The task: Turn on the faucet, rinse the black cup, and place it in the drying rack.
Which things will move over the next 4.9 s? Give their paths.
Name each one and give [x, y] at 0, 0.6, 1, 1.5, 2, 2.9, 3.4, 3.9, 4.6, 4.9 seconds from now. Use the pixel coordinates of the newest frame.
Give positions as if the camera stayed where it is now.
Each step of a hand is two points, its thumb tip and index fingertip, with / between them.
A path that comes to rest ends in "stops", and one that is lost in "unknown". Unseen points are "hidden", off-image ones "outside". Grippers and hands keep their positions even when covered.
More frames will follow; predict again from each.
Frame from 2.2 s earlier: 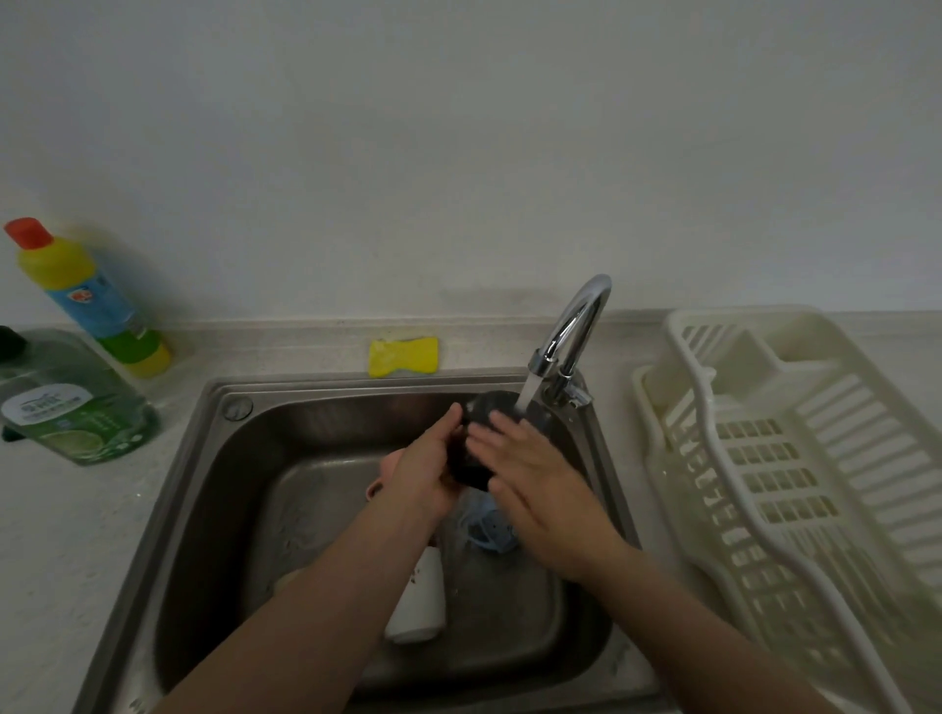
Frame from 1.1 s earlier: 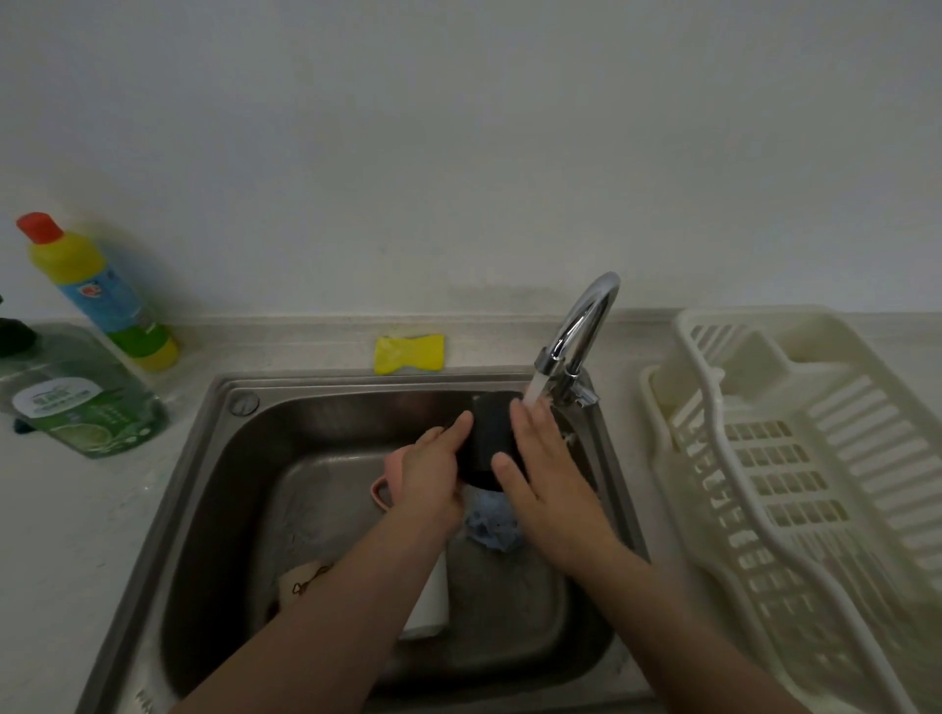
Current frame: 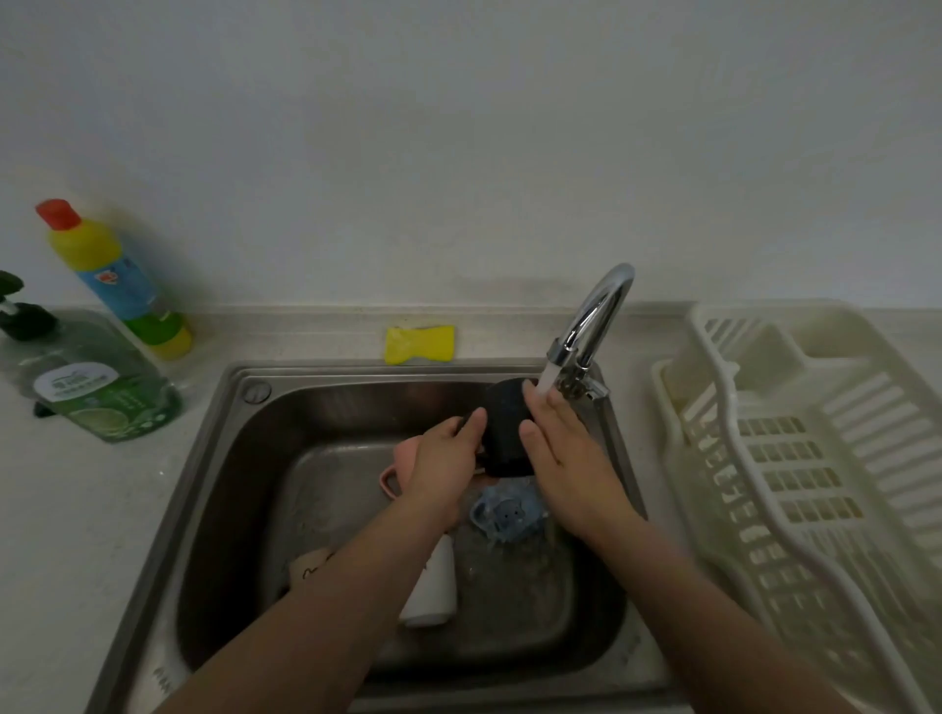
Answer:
right hand: [523, 423]/[521, 383] [525, 437]/[512, 394] [508, 488]/[496, 431] [500, 466]/[493, 413] [530, 420]/[531, 381] [530, 422]/[559, 367] [512, 444]/[507, 397] [505, 476]/[484, 441] [516, 432]/[500, 398] [518, 438]/[504, 398]

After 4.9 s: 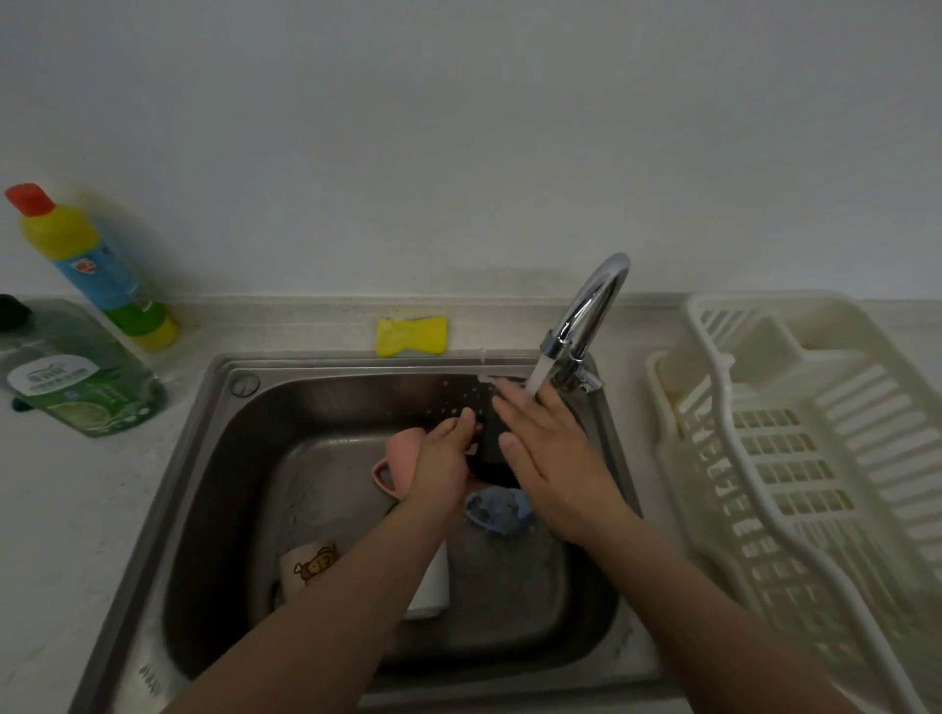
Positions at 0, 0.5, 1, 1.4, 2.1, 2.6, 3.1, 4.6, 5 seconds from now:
black mug: [505, 437] [497, 428] [498, 428] [504, 438] [496, 433] [491, 421] [497, 427] [493, 426] [508, 427]
left hand: [470, 416]/[492, 421] [458, 407]/[475, 420] [459, 406]/[475, 417] [476, 409]/[486, 427] [459, 412]/[469, 420] [453, 402]/[466, 416] [458, 402]/[475, 417] [451, 406]/[467, 422] [472, 403]/[486, 417]
right hand: [510, 433]/[496, 392] [511, 431]/[532, 379] [491, 467]/[495, 404] [512, 420]/[511, 380] [484, 492]/[472, 434] [500, 434]/[525, 380] [504, 423]/[506, 373] [512, 414]/[519, 377] [485, 428]/[541, 375]

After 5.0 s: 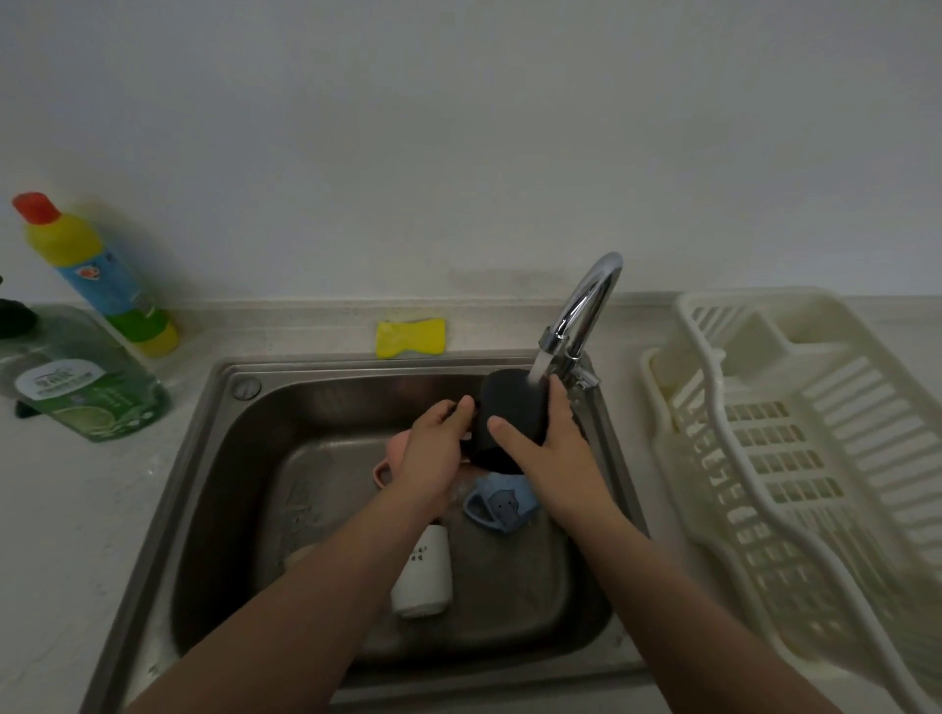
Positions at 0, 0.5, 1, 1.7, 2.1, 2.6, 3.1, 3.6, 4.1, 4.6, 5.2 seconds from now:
black mug: [509, 421] [521, 430] [554, 441] [511, 466] [506, 451] [498, 464] [510, 454] [498, 469] [524, 484] [498, 477] [518, 469]
left hand: [473, 399]/[487, 412] [480, 441]/[479, 441] [512, 413]/[509, 434] [477, 432]/[479, 448] [473, 418]/[475, 433] [466, 426]/[472, 438] [474, 424]/[479, 444] [465, 434]/[464, 449] [485, 451]/[486, 468] [461, 445]/[461, 456] [481, 437]/[483, 445]
right hand: [488, 421]/[540, 370] [506, 389]/[517, 392] [528, 446]/[571, 384] [491, 433]/[508, 443] [493, 439]/[517, 416] [487, 439]/[509, 425] [494, 422]/[511, 425] [489, 444]/[509, 426] [506, 441]/[516, 454] [483, 451]/[499, 442] [499, 437]/[513, 434]

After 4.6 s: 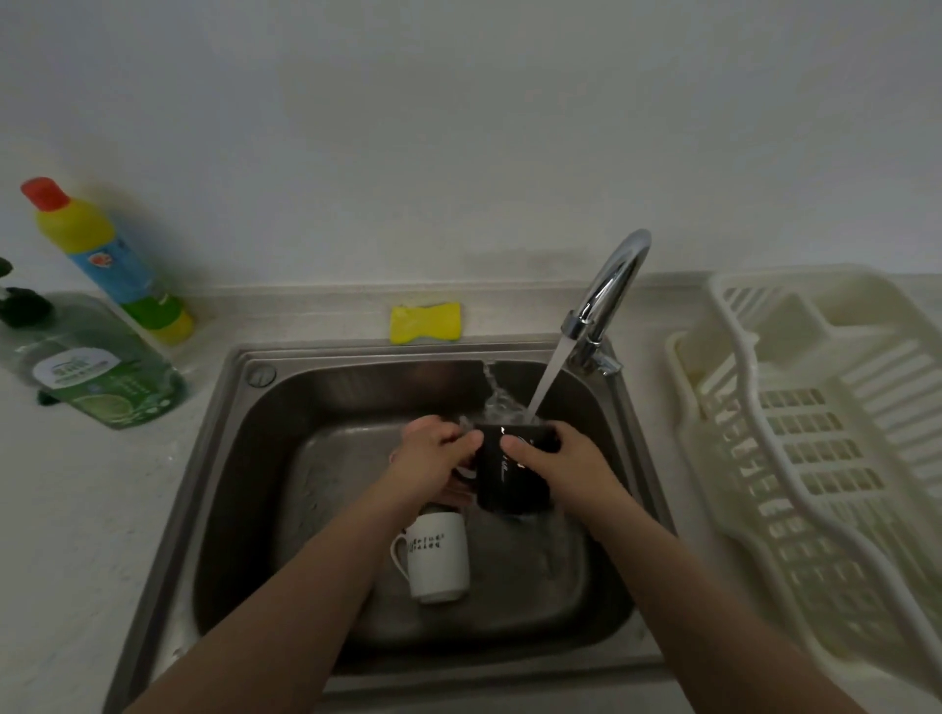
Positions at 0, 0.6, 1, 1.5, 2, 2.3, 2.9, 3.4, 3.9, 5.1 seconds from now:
black mug: [517, 467] [538, 459] [515, 450] [522, 438] [518, 443] [513, 426] [516, 426] [509, 439] [508, 431] [519, 440]
left hand: [479, 433]/[478, 445] [499, 425]/[501, 433] [480, 422]/[483, 432] [490, 423]/[496, 436] [493, 416]/[498, 438] [482, 404]/[488, 425] [484, 398]/[487, 419] [482, 420]/[485, 441] [478, 415]/[485, 432] [488, 418]/[496, 438]
right hand: [502, 440]/[518, 430] [518, 426]/[532, 423] [505, 420]/[536, 396] [517, 490]/[496, 452] [514, 453]/[488, 416] [522, 444]/[526, 391] [516, 457]/[533, 391] [509, 453]/[494, 409] [527, 449]/[540, 394] [529, 447]/[541, 392]

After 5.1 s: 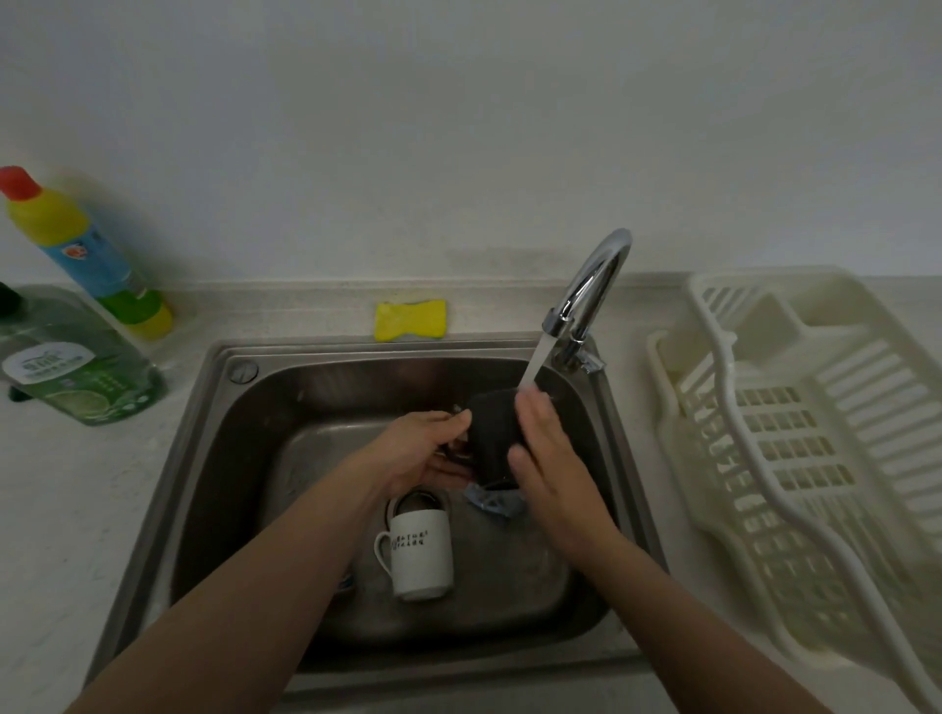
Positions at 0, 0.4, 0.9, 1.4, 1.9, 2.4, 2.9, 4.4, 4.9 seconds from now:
left hand: [470, 416]/[479, 436] [465, 408]/[471, 427] [478, 415]/[480, 433] [457, 404]/[459, 426] [468, 410]/[470, 431] [472, 400]/[474, 421] [467, 403]/[468, 426] [454, 440]/[456, 440] [456, 430]/[453, 437]
right hand: [510, 444]/[523, 390] [500, 428]/[529, 377] [505, 453]/[490, 410] [500, 459]/[521, 396] [485, 498]/[467, 456] [498, 445]/[498, 390] [504, 424]/[531, 372] [593, 358]/[600, 371] [594, 361]/[587, 377]

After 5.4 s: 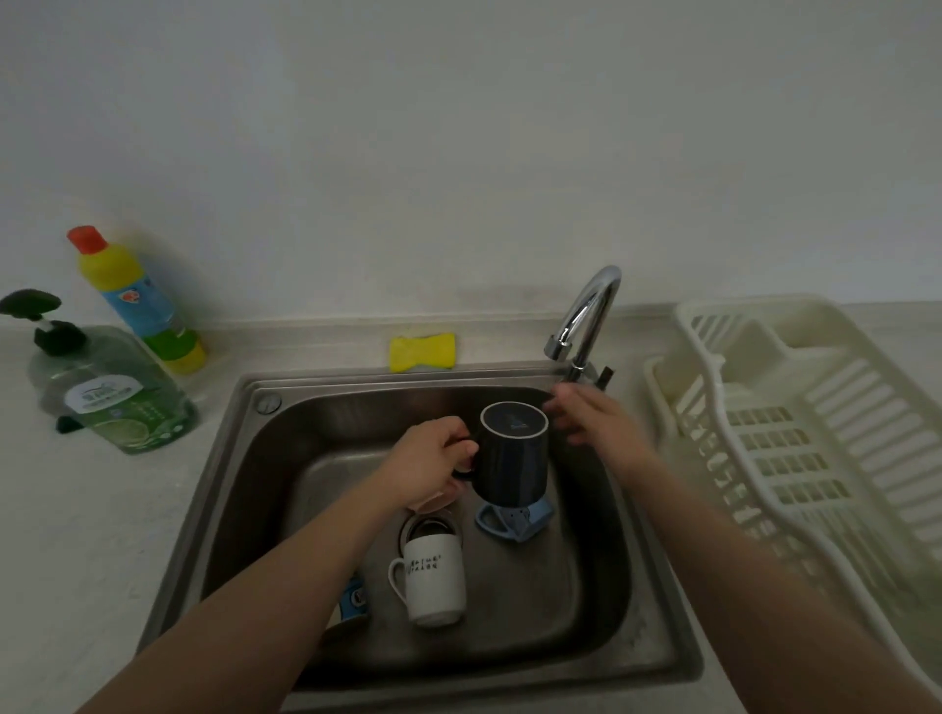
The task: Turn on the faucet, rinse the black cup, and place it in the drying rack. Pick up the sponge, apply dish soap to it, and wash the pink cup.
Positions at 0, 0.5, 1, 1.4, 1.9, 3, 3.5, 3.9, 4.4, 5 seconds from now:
black mug: [511, 453] [522, 477] [662, 423] [866, 409] [819, 422] [813, 420] hidden hidden hidden hidden
yellow sponge with blue-green scouring side: [422, 352] [422, 352] [422, 352] [422, 352] [422, 352] [422, 352] [422, 352] [429, 356] [229, 359] [126, 338]
left hand: [469, 443]/[467, 452] [478, 458]/[478, 467] [597, 395]/[601, 399] [803, 383]/[802, 390] [770, 406]/[761, 406] [450, 439]/[449, 429] [374, 436]/[365, 425] [362, 438]/[357, 428] [113, 357]/[88, 311] [8, 344]/[25, 296]
right hand: [553, 395]/[545, 397] [516, 471]/[536, 428] [663, 433]/[685, 365] [868, 431]/[907, 375] [821, 440]/[842, 408] [526, 443]/[519, 421] [409, 396]/[407, 359] [447, 385]/[435, 372] [237, 347]/[222, 342] [124, 330]/[130, 323]

